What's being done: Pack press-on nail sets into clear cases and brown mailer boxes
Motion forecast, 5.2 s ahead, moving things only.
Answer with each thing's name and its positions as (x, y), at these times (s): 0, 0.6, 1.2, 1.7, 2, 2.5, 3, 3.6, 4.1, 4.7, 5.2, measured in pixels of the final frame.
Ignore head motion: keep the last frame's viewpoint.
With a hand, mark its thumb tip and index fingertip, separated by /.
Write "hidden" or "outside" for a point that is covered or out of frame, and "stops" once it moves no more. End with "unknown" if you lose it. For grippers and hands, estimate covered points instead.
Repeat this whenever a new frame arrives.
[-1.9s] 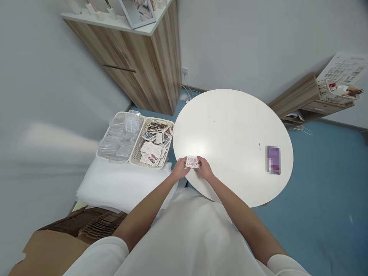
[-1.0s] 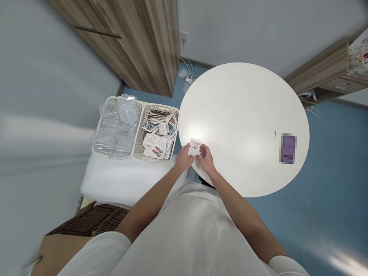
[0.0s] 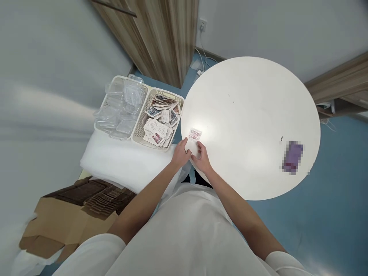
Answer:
clear hinged plastic case: hidden hidden hidden hidden (120, 138) (112, 138) (154, 168) (215, 183) (252, 182) (256, 173) (259, 173)
left hand: (188, 150)/(188, 138) (183, 178)/(180, 166) (147, 177)/(144, 165) (118, 148)/(112, 140) (116, 145)/(114, 135) (107, 144)/(101, 135) (145, 176)/(148, 170) (204, 186)/(204, 181) (250, 183)/(249, 175) (255, 172)/(251, 168) (254, 186)/(256, 159)
right hand: (192, 156)/(198, 142) (196, 178)/(193, 168) (157, 176)/(158, 167) (126, 146)/(121, 135) (126, 141)/(123, 137) (117, 135)/(119, 131) (163, 166)/(164, 158) (233, 191)/(233, 177) (262, 185)/(256, 175) (266, 172)/(264, 158) (272, 179)/(268, 168)

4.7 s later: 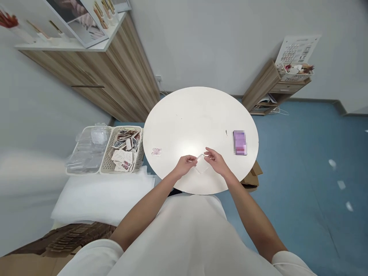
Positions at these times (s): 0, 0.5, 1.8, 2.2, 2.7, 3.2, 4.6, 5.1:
left hand: (198, 162)/(198, 161) (199, 173)/(197, 152) (193, 177)/(192, 158) (194, 178)/(194, 160) (196, 177)/(194, 156) (198, 175)/(196, 155) (191, 176)/(190, 167) (194, 172)/(193, 163)
right hand: (206, 159)/(206, 150) (212, 163)/(212, 156) (202, 176)/(202, 161) (203, 177)/(204, 161) (201, 178)/(202, 163) (200, 173)/(203, 162) (200, 175)/(202, 169) (201, 168)/(204, 160)

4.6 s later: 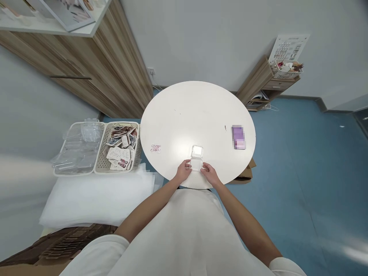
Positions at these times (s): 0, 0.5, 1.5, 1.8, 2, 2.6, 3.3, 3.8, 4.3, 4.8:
clear hinged plastic case: (196, 161) (197, 155) (197, 151) stops
left hand: (192, 170)/(190, 162) (194, 166)/(193, 158) (181, 168)/(181, 160) (155, 162)/(155, 153) (152, 156)/(151, 144) (152, 155)/(153, 145) stops
right hand: (201, 169)/(202, 163) (202, 162)/(204, 155) (209, 159)/(210, 156) (181, 158)/(182, 153) (166, 156)/(167, 148) (161, 155)/(162, 146) stops

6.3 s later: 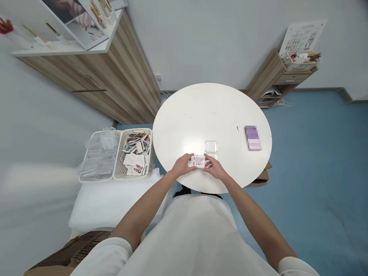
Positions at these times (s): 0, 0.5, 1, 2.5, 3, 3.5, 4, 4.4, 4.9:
white card of pink press-on nails: (198, 161) (211, 159) (210, 158) (206, 171) (206, 176) (206, 173) (203, 168) (206, 167) (209, 163)
clear hinged plastic case: (210, 150) (210, 150) (210, 150) (207, 168) (206, 170) (206, 170) (203, 167) (206, 166) (209, 162)
left hand: (197, 169)/(195, 155) (210, 166)/(208, 155) (208, 165)/(207, 153) (200, 171)/(201, 169) (200, 176)/(200, 172) (199, 172)/(200, 169) (197, 169)/(198, 165) (201, 172)/(201, 176) (204, 168)/(204, 172)
right hand: (204, 169)/(204, 154) (216, 167)/(215, 154) (215, 165)/(213, 154) (214, 173)/(213, 164) (214, 166)/(213, 160) (218, 165)/(213, 163) (211, 171)/(211, 165) (213, 171)/(216, 165) (216, 166)/(218, 160)

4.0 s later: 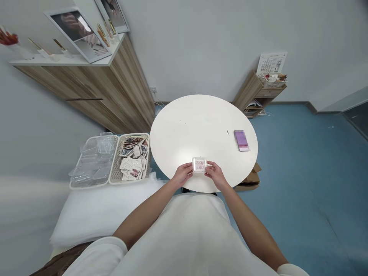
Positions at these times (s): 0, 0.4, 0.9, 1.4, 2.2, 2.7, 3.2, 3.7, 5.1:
white card of pink press-on nails: (200, 166) (202, 165) (204, 162) (209, 159) (167, 157) (163, 153) stops
clear hinged plastic case: (200, 165) (202, 164) (205, 161) (209, 158) (167, 156) (162, 152) stops
left hand: (194, 167)/(194, 164) (198, 170)/(198, 174) (200, 166)/(201, 171) (208, 165)/(204, 158) (166, 161)/(162, 157) (163, 159)/(158, 155) (164, 162)/(155, 158) (159, 185)/(150, 183) (133, 207)/(137, 203)
right hand: (207, 168)/(207, 163) (209, 168)/(211, 163) (211, 164)/(213, 159) (215, 161)/(214, 156) (172, 160)/(172, 154) (167, 158)/(168, 151) (169, 164)/(173, 152) (171, 177)/(169, 166) (134, 207)/(131, 197)

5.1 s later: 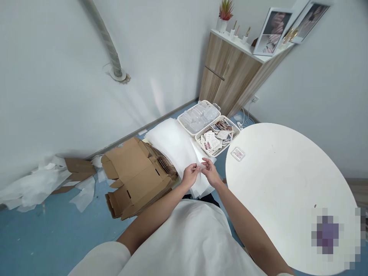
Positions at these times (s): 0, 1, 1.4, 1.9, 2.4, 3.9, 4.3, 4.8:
white card of pink press-on nails: (237, 154) (237, 154) (237, 154) (237, 154) (237, 154) (243, 161) (265, 188) (273, 201)
clear hinged plastic case: (237, 154) (237, 154) (237, 154) (237, 154) (237, 154) (243, 161) (265, 188) (273, 201)
white foam wrapping sheet: (179, 152) (215, 161) (251, 186) (258, 189) (258, 186) stops
left hand: (200, 167)/(201, 167) (218, 175)/(206, 166) (252, 198)/(247, 182) (251, 196)/(251, 186) (253, 210)/(257, 202) (239, 163)/(236, 157) (259, 190)/(258, 183) (269, 204)/(264, 196)
right hand: (201, 168)/(202, 160) (251, 173)/(248, 169) (294, 214)/(292, 213) (278, 228)/(282, 220) (270, 220)/(271, 211) (246, 173)/(247, 165) (267, 205)/(270, 195) (274, 219)/(276, 207)

